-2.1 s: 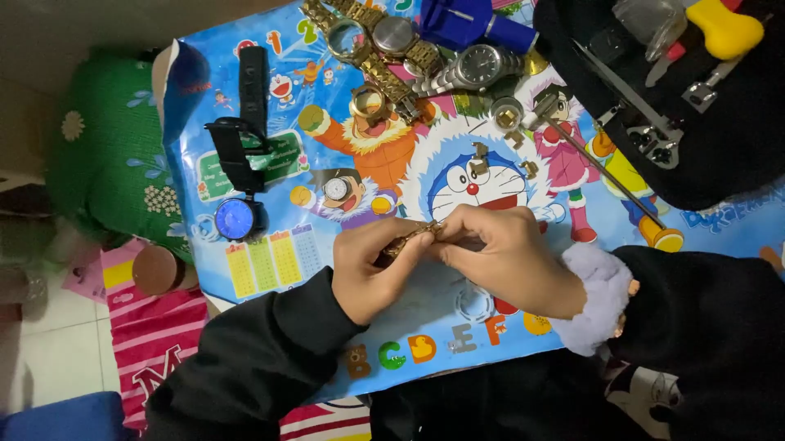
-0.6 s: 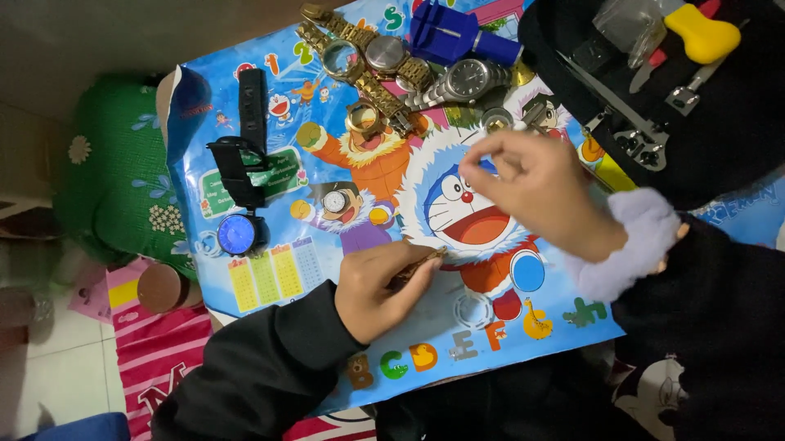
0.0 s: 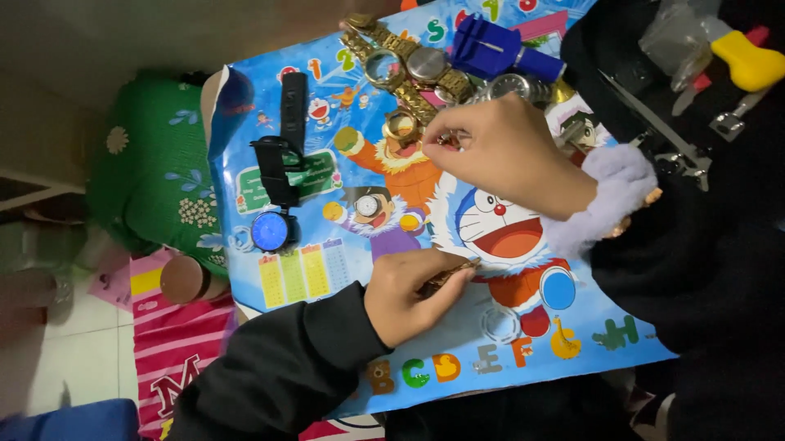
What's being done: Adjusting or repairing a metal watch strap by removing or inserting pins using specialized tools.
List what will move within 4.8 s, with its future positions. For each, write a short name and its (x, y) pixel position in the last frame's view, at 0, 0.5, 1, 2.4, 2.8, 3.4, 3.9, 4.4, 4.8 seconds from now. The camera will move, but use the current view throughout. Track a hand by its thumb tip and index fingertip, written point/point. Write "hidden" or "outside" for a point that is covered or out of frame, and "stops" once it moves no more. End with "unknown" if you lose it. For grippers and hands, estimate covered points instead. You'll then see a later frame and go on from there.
gold watch strap segment: (444, 277) (441, 282) (440, 276) (419, 240) (417, 250) (418, 224) (452, 269) stops
thin metal pin tool: (449, 141) (447, 147) (469, 132) hidden hidden hidden hidden (486, 290) (475, 276)
left hand: (467, 270)/(474, 266) (464, 271)/(473, 268) (460, 275)/(463, 269) (435, 244)/(440, 233) (444, 245)/(449, 243) (419, 236)/(427, 218) (460, 280)/(467, 269) (458, 278)/(463, 281) (455, 273)/(461, 280)
right hand: (437, 150)/(433, 151) (432, 161)/(430, 162) (451, 151)/(452, 149) (459, 232)/(451, 189) (474, 236)/(463, 228) (544, 297)/(540, 294) (505, 287)/(505, 260) (499, 299)/(483, 287) (495, 295)/(500, 271)

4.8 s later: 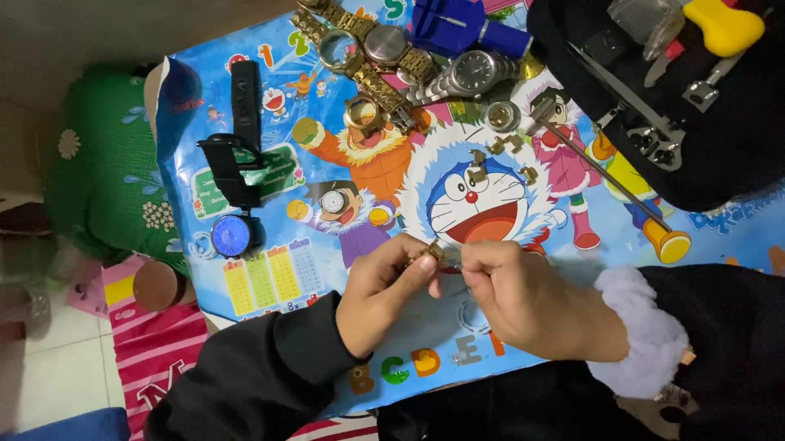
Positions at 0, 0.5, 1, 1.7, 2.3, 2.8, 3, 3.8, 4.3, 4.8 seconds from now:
gold watch strap segment: (426, 255) (426, 251) (428, 251) (421, 261) (414, 271) (425, 281) (422, 271) (427, 258) (443, 274) (446, 273)
thin metal pin tool: (451, 263) (453, 261) (453, 260) (449, 262) (442, 265) (454, 279) (459, 285) (483, 312) hidden hidden
left hand: (429, 262)/(437, 268) (431, 256)/(442, 268) (430, 255)/(441, 268) (432, 270)/(427, 273) (430, 276)/(427, 279) (437, 290)/(427, 297) (434, 280)/(429, 284) (430, 278)/(428, 273) (446, 275)/(441, 275) (441, 267)/(433, 281)
right hand: (473, 280)/(476, 256) (474, 268)/(471, 265) (472, 266)/(469, 266) (462, 276)/(470, 264) (454, 276)/(474, 277) (454, 279)/(479, 304) (455, 261)/(469, 294) (456, 322)/(470, 299) (466, 284)/(466, 281) (477, 274)/(465, 277)

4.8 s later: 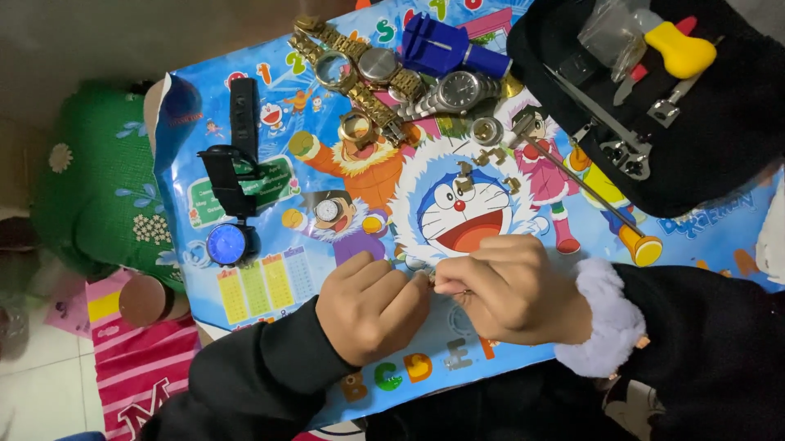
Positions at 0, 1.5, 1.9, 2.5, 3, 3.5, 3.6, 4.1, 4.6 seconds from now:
gold watch strap segment: (429, 278) (401, 275) (385, 253) (388, 241) (397, 249) (397, 249) (397, 248) (396, 261) (416, 285)
thin metal pin tool: hidden (459, 264) (516, 182) (460, 228) (417, 265) (416, 267) (415, 266) (417, 270) hidden
left hand: (424, 273)/(417, 286) (414, 272)/(416, 280) (387, 263)/(405, 256) (383, 252)/(402, 254) (390, 257)/(409, 258) (393, 258)/(408, 263) (394, 258)/(410, 263) (400, 273)/(413, 277) (418, 300)/(412, 315)
right hand: (458, 278)/(447, 280) (435, 264)/(422, 269) (509, 179)/(516, 180) (459, 245)/(438, 212) (437, 289)/(444, 265) (434, 292)/(444, 274) (433, 283)/(444, 266) (430, 263)/(433, 288) (421, 297)/(444, 301)

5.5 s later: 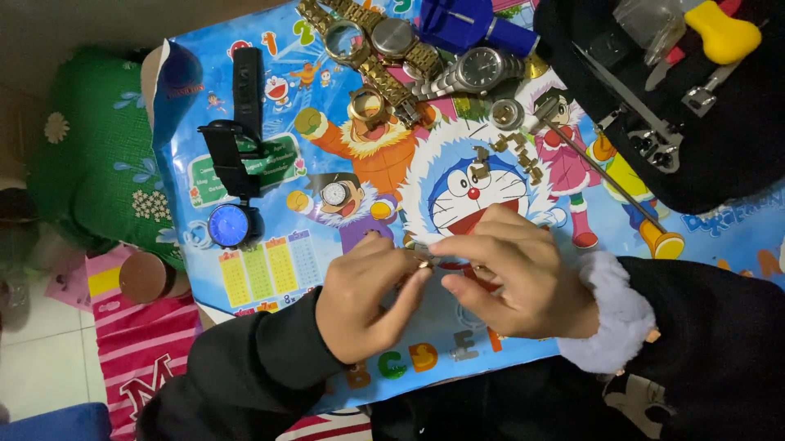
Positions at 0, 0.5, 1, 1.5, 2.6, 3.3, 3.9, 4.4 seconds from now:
gold watch strap segment: (420, 263) (436, 270) (396, 245) (361, 224) (407, 248) (390, 199) (382, 197) (411, 210)
thin metal pin tool: hidden hidden (460, 202) (447, 242) (542, 182) (552, 159) (540, 169) (447, 232)
left hand: (425, 276)/(423, 281) (433, 278)/(438, 271) (343, 209)/(370, 204) (380, 250)/(356, 220) (423, 299)/(426, 249) (412, 210)/(393, 194) (410, 186)/(395, 175) (419, 224)/(419, 205)
right hand: (445, 280)/(438, 249) (458, 238)/(459, 231) (453, 199)/(443, 202) (437, 238)/(432, 237) (532, 173)/(551, 180) (515, 176)/(551, 178) (513, 161)/(537, 176) (469, 253)/(453, 225)

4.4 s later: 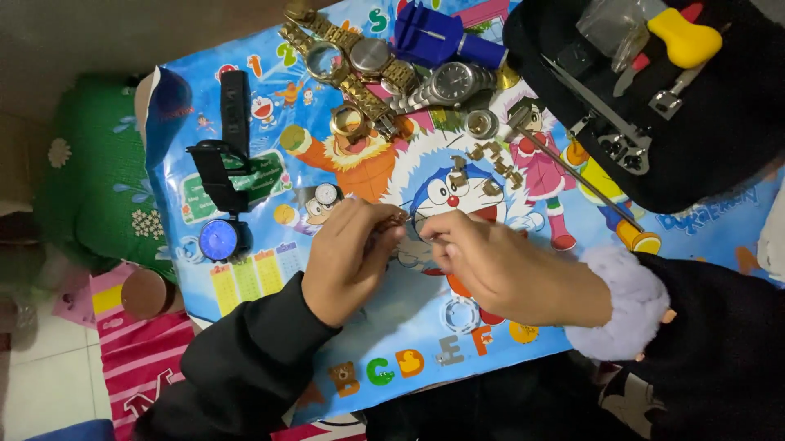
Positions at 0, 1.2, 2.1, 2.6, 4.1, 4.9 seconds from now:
gold watch strap segment: (392, 220) (403, 228) (399, 232) (389, 227) (405, 270) (396, 242)
thin metal pin tool: (428, 240) (424, 246) (419, 242) (416, 240) (450, 278) (459, 239)
left hand: (401, 233)/(400, 215) (389, 225)/(405, 234) (404, 244)/(403, 246) (392, 242)/(390, 237) (408, 278)/(410, 266) (389, 244)/(409, 229)
right hand: (450, 259)/(433, 233) (430, 261)/(427, 253) (431, 259)/(423, 258) (425, 261)/(431, 261) (422, 273)/(425, 255) (446, 246)/(425, 237)

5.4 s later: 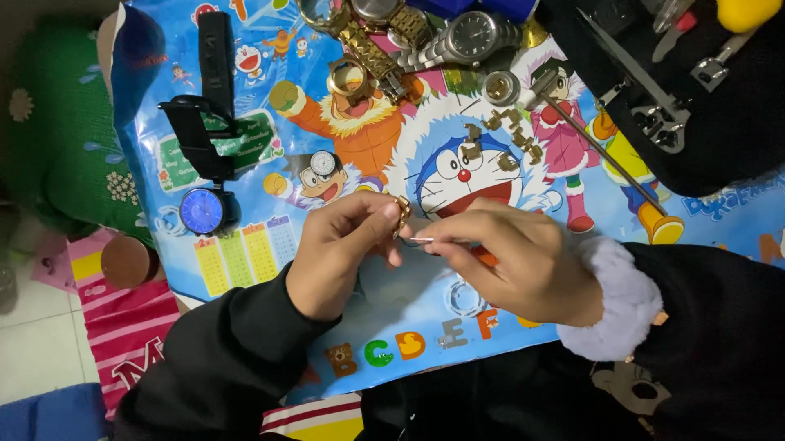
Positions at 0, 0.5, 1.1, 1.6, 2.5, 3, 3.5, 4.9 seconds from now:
gold watch strap segment: (401, 211) (403, 211) (404, 209) (405, 208) (414, 248) (428, 267) (432, 270) (420, 235)
thin metal pin tool: (429, 241) (427, 237) (423, 230) (422, 228) hidden hidden hidden (496, 244)
left hand: (390, 212)/(407, 213) (395, 215)/(407, 214) (395, 216)/(407, 211) (396, 215)/(408, 208) (422, 264)/(420, 247) (429, 269)/(431, 256) (432, 271)/(442, 262) (413, 231)/(420, 219)
right hand: (440, 248)/(437, 231) (431, 243)/(426, 224) (439, 235)/(437, 233) (439, 231)/(437, 230) (437, 256)/(424, 252) (433, 265)/(430, 261) (428, 265)/(435, 263) (439, 245)/(485, 244)

